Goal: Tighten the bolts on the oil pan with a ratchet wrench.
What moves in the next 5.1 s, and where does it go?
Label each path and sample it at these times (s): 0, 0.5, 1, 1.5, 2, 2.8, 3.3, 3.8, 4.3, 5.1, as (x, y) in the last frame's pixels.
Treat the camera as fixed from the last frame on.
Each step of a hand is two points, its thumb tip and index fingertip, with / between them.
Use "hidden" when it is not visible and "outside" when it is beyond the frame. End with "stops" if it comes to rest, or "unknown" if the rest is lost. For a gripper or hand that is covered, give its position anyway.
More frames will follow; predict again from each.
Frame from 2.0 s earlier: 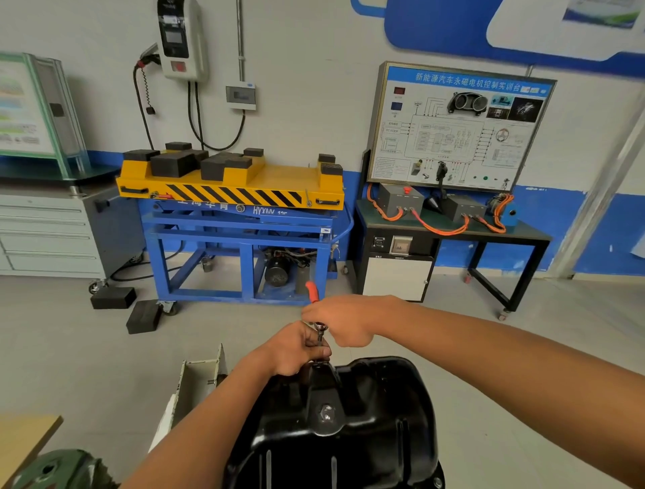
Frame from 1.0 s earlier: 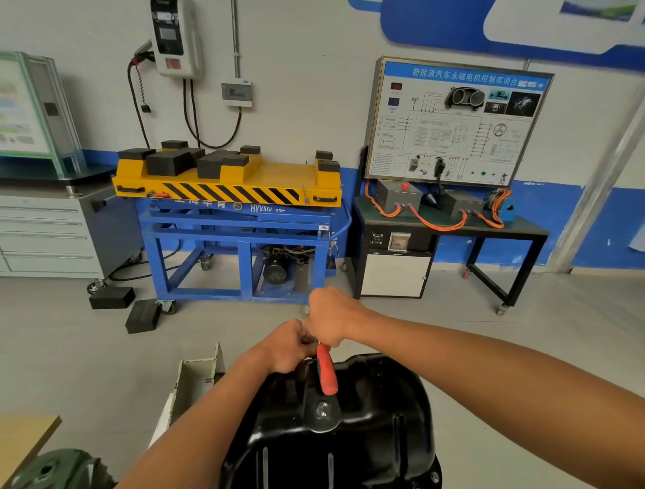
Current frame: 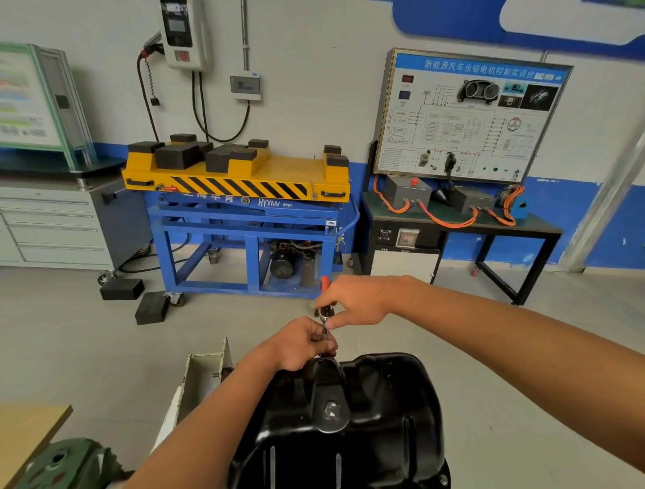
red-handled ratchet wrench with socket extension: (326, 310) (329, 315) (330, 318) (330, 313) (359, 309) (373, 320) (368, 326) (393, 347) (365, 319) (382, 352)
left hand: (331, 344)/(333, 348) (333, 347)/(335, 351) (339, 347)/(327, 360) (337, 344)/(331, 358) (357, 353)/(356, 359) (363, 358)/(358, 364) (349, 358)/(347, 356) (371, 344)/(372, 345) (368, 344)/(367, 349) (371, 344)/(377, 346)
right hand: (326, 323)/(327, 315) (327, 325)/(335, 311) (323, 330)/(335, 315) (323, 323)/(335, 312) (351, 315)/(365, 307) (365, 323)/(377, 317) (362, 332)/(383, 328) (350, 307)/(376, 317) (373, 322)/(369, 313) (350, 315)/(375, 330)

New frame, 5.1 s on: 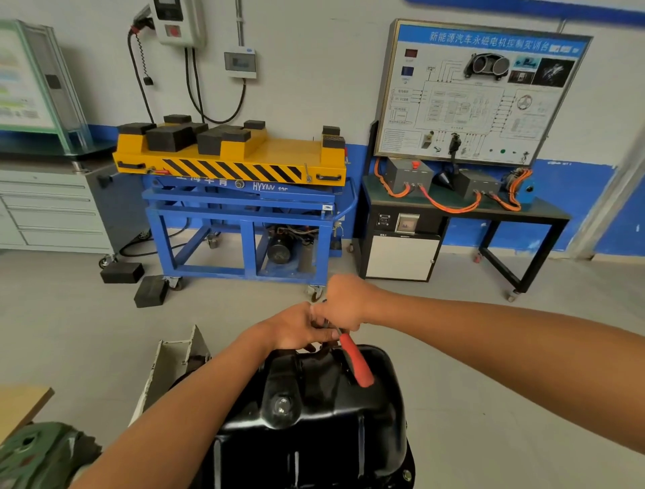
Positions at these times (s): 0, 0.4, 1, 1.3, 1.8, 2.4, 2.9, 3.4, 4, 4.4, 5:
red-handled ratchet wrench with socket extension: (348, 344) (373, 321) (328, 306) (384, 323) (296, 331) (332, 306) (332, 304) (339, 340) (352, 327) (322, 300) (330, 303)
left hand: (340, 335)/(343, 337) (337, 331)/(335, 339) (335, 331)/(338, 337) (338, 332)/(337, 340) (325, 333)/(320, 334) (336, 333)/(333, 340) (336, 332)/(332, 340) (331, 334)/(325, 344) (332, 329)/(329, 340) (331, 326)/(330, 341) (341, 328)/(334, 342)
right hand: (317, 305)/(340, 321) (326, 313)/(337, 316) (340, 303)/(334, 306) (329, 315)/(358, 312) (312, 298)/(311, 316) (338, 309)/(336, 306) (344, 300)/(346, 303) (320, 311)/(335, 325) (317, 313)/(339, 314) (346, 282)/(327, 297) (324, 308)/(350, 297)

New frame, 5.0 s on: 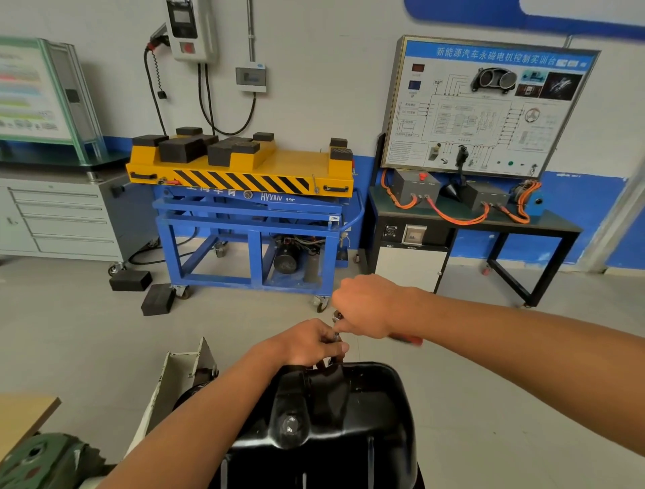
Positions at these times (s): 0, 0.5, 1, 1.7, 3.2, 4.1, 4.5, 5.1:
red-handled ratchet wrench with socket extension: (339, 319) (331, 354) (348, 352) (334, 317) (347, 312) (364, 328) (316, 347) (340, 353)
left hand: (349, 344)/(341, 358) (338, 353)/(333, 358) (343, 346)/(341, 350) (344, 344)/(342, 361) (344, 346)/(342, 363) (346, 341)/(342, 361) (326, 347)/(323, 359) (332, 349)/(331, 361)
right hand: (333, 324)/(359, 313) (319, 321)/(332, 329) (317, 325)/(342, 322) (350, 311)/(345, 316) (378, 318)/(367, 321) (371, 342)/(364, 331) (294, 388)/(312, 367) (343, 397)/(335, 367)

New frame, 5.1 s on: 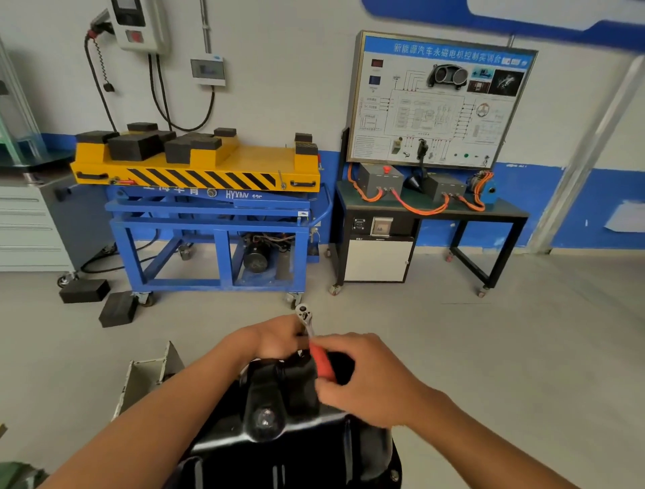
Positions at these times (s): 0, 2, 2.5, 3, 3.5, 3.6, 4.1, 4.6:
red-handled ratchet wrench with socket extension: (313, 343) (280, 370) (322, 313) (302, 298) (340, 350) (332, 351) (326, 335) (317, 307)
left hand: (306, 340)/(305, 352) (294, 333)/(305, 337) (323, 329)/(308, 349) (320, 329)/(306, 347) (317, 335)/(310, 345) (315, 335)/(311, 344) (315, 335)/(301, 342) (319, 335)/(314, 346)
right hand: (317, 384)/(309, 356) (266, 351)/(300, 347) (346, 304)/(342, 306) (307, 324)/(300, 276) (296, 316)/(333, 327) (294, 313)/(323, 325) (317, 316)/(322, 323) (334, 299)/(307, 307)

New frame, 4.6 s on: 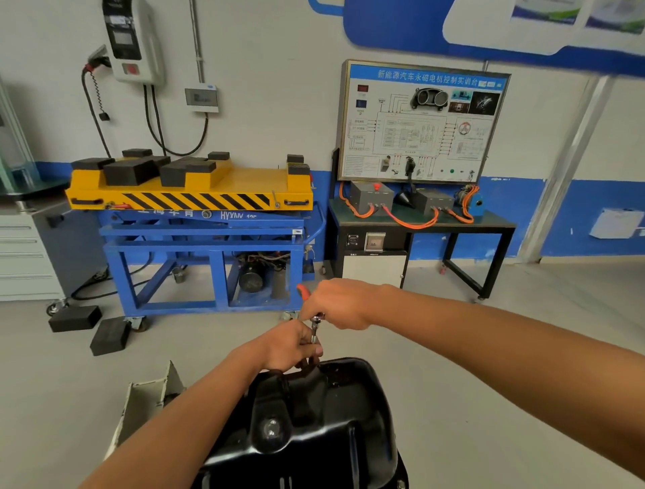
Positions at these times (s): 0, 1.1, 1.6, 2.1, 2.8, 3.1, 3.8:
red-handled ratchet wrench with socket extension: (316, 319) (318, 318) (315, 320) (315, 319) (311, 334) (308, 337) (316, 334)
left hand: (320, 347)/(315, 358) (319, 349)/(317, 356) (314, 353)/(309, 358) (313, 354)/(317, 358) (304, 366)/(308, 369) (304, 368)/(310, 370) (306, 367)/(316, 365)
right hand: (333, 309)/(307, 319) (325, 320)/(338, 317) (334, 312)/(327, 320) (319, 324)/(325, 321) (308, 347)/(308, 332) (304, 345)/(313, 334) (315, 345)/(315, 334)

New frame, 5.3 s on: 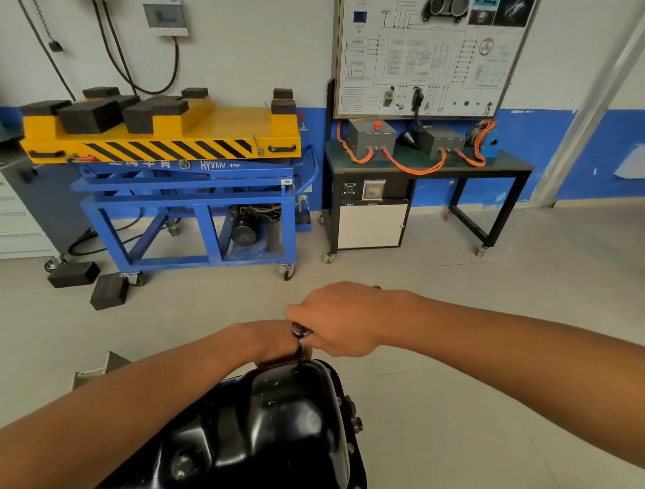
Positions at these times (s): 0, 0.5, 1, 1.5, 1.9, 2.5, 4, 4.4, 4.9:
red-handled ratchet wrench with socket extension: (301, 331) (350, 361) (317, 316) (303, 325) (343, 331) (333, 346) (328, 339) (306, 304) (301, 306)
left hand: (305, 348)/(295, 359) (303, 352)/(303, 359) (313, 349)/(311, 354) (309, 353)/(309, 361) (311, 345)/(293, 347) (310, 350)/(298, 359) (313, 342)/(313, 326) (312, 342)/(292, 357) (316, 334)/(282, 349)
right hand: (305, 337)/(307, 327) (303, 325)/(316, 341) (288, 338)/(332, 336) (292, 338)/(320, 325) (298, 329)/(296, 328) (304, 337)/(328, 317) (294, 312)/(309, 311) (313, 292)/(318, 299) (317, 291)/(316, 297)

